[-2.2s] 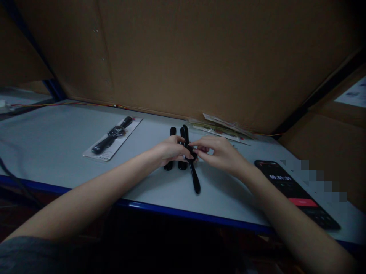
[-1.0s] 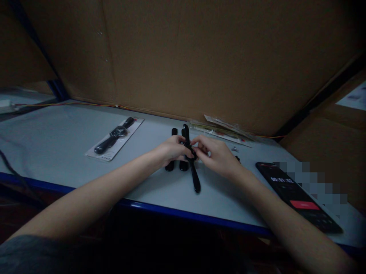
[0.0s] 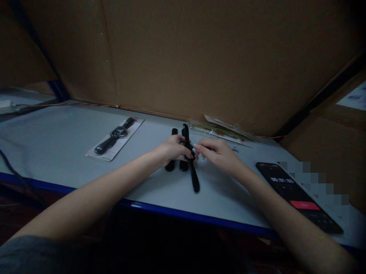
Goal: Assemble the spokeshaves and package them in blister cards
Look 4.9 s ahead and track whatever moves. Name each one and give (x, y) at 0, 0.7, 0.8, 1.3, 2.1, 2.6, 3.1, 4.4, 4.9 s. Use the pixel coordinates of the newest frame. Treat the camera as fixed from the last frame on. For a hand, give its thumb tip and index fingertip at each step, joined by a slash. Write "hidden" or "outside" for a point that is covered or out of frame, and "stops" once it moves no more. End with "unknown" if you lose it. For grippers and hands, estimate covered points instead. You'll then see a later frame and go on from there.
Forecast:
right hand: (196, 148)/(198, 158) (198, 148)/(194, 155) (199, 147)/(195, 153) (197, 152)/(193, 155) (199, 152)/(192, 151) (200, 154)/(195, 153) (197, 152)/(197, 151) (199, 152)/(195, 151) (195, 147)/(200, 159)

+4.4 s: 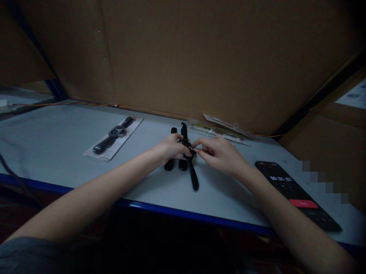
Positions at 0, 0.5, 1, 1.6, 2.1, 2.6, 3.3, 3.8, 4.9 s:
black spokeshave: (190, 153) (191, 153) (192, 152) (191, 151) (181, 153) (180, 144) (179, 145) (180, 145) (186, 150)
clear plastic blister: (225, 126) (225, 126) (225, 126) (225, 126) (225, 126) (225, 126) (221, 123) (224, 117) (180, 159)
left hand: (193, 156)/(191, 142) (196, 159)/(194, 143) (195, 157)/(193, 141) (195, 158)/(193, 141) (196, 147)/(198, 144) (190, 139)/(188, 136) (188, 141)/(184, 137) (188, 141)/(184, 135) (194, 142)/(192, 139)
right hand: (198, 152)/(194, 150) (194, 146)/(199, 158) (199, 154)/(195, 149) (195, 151)/(198, 148) (209, 133)/(210, 134) (230, 137)/(227, 136) (222, 128)/(223, 119) (227, 120)/(227, 117) (182, 194)/(171, 167)

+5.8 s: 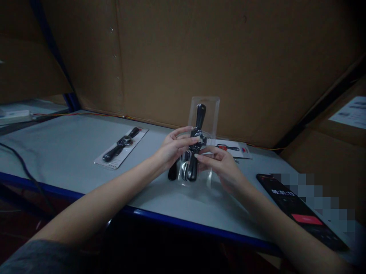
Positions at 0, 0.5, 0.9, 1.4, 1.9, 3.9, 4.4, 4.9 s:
black spokeshave: (197, 142) (202, 144) (199, 146) (189, 159) (188, 166) (188, 178) (188, 178) (186, 180)
clear plastic blister: (198, 142) (207, 149) (200, 143) (184, 165) (182, 171) (174, 192) (176, 192) (178, 193)
yellow and white backing card: (229, 149) (229, 149) (229, 149) (229, 149) (222, 147) hidden (266, 133) (237, 151)
left hand: (199, 141)/(195, 129) (200, 140)/(189, 128) (213, 143)/(202, 132) (192, 152)/(193, 148) (196, 163)/(194, 153) (197, 183)/(204, 169) stops
right hand: (198, 157)/(196, 154) (204, 152)/(205, 154) (204, 158)/(204, 159) (205, 150)/(207, 160) (228, 158)/(216, 144) unknown

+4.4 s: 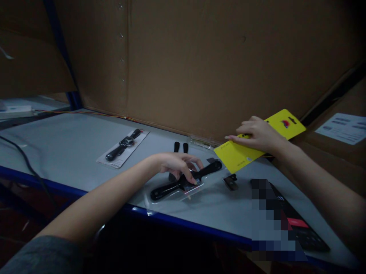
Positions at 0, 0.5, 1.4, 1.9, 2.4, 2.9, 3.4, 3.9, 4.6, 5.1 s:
black spokeshave: (188, 180) (187, 181) hidden hidden hidden hidden hidden hidden (178, 138) (158, 146)
clear plastic blister: (187, 184) (185, 188) hidden hidden hidden (177, 186) hidden hidden (179, 141) (159, 149)
yellow and white backing card: (260, 141) (234, 156) (189, 166) (191, 160) (192, 160) (176, 138) (177, 137) (186, 144) (179, 141) (159, 149)
left hand: (196, 186)/(204, 175) (198, 185)/(205, 173) (204, 162)/(206, 160) (205, 157)/(204, 152) (206, 160)/(205, 149) (188, 130)/(183, 127) (189, 134)/(180, 124) (195, 143)/(188, 131) (184, 129)/(184, 134) unknown
right hand: (229, 140)/(242, 142) (209, 141)/(216, 148) (210, 133)/(206, 133) (205, 131)/(210, 121) (205, 128)/(214, 116) (186, 168)/(183, 163) (185, 184)/(183, 169) (188, 166)/(185, 167) (194, 165)/(191, 155) (219, 143)/(213, 146)

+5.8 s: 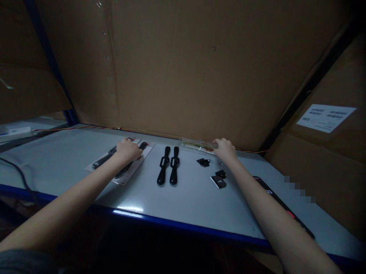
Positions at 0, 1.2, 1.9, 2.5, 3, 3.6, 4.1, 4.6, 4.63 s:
black spokeshave body: (164, 163) (165, 165) (167, 153) (165, 156) (169, 159) (169, 160) (170, 162) (174, 165) (174, 165)
flat steel blade: (201, 162) (201, 162) (201, 162) (204, 162) (202, 162) (200, 160) (199, 167) (195, 166) (193, 166)
black cap iron: (206, 162) (206, 162) (202, 148) hidden hidden (210, 156) (206, 160) hidden hidden
left hand: (143, 150)/(136, 150) (174, 161)/(165, 162) (171, 146)/(174, 148) (172, 150)/(174, 150) (177, 154)/(179, 155) (177, 155)/(179, 156) (178, 156)/(181, 158) (182, 155)/(184, 161) (182, 155)/(185, 162)
right hand: (217, 149)/(213, 144) (206, 166)/(207, 159) (202, 149)/(205, 149) (204, 161)/(210, 163) (201, 168)/(209, 162) (200, 165)/(203, 158) (199, 174)/(203, 166) (191, 169)/(196, 174) (190, 169)/(195, 174)

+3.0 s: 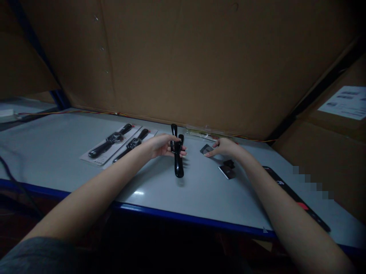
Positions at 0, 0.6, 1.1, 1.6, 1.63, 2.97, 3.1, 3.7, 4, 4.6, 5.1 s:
black spokeshave body: (177, 147) (176, 148) (178, 150) (182, 154) (183, 154) (185, 151) (184, 151) (182, 151) (184, 153) (185, 155) (186, 155)
flat steel blade: (206, 150) (204, 149) (204, 156) (201, 154) (200, 155) (186, 146) (185, 147) (184, 149) (185, 150) (187, 153) hidden
black cap iron: hidden (217, 144) (213, 148) hidden hidden (204, 139) (202, 138) (222, 139) (200, 142) (195, 147) (189, 151)
left hand: (181, 141)/(183, 143) (182, 143)/(184, 143) (183, 143)/(186, 146) (187, 143)/(190, 149) (188, 143)/(191, 150) (189, 150)/(189, 141) (188, 148)/(189, 141) (187, 146)/(187, 143) (186, 143)/(189, 145) (187, 144)/(193, 147) (186, 143)/(191, 148)
right hand: (206, 156)/(213, 150) (205, 154)/(207, 147) (205, 164)/(209, 155) (199, 158)/(203, 163) (198, 158)/(203, 164) (199, 141)/(193, 137) (199, 143)/(195, 130) (218, 144)/(214, 139) (196, 144)/(198, 140) (192, 144)/(196, 142) (187, 147)/(188, 148)

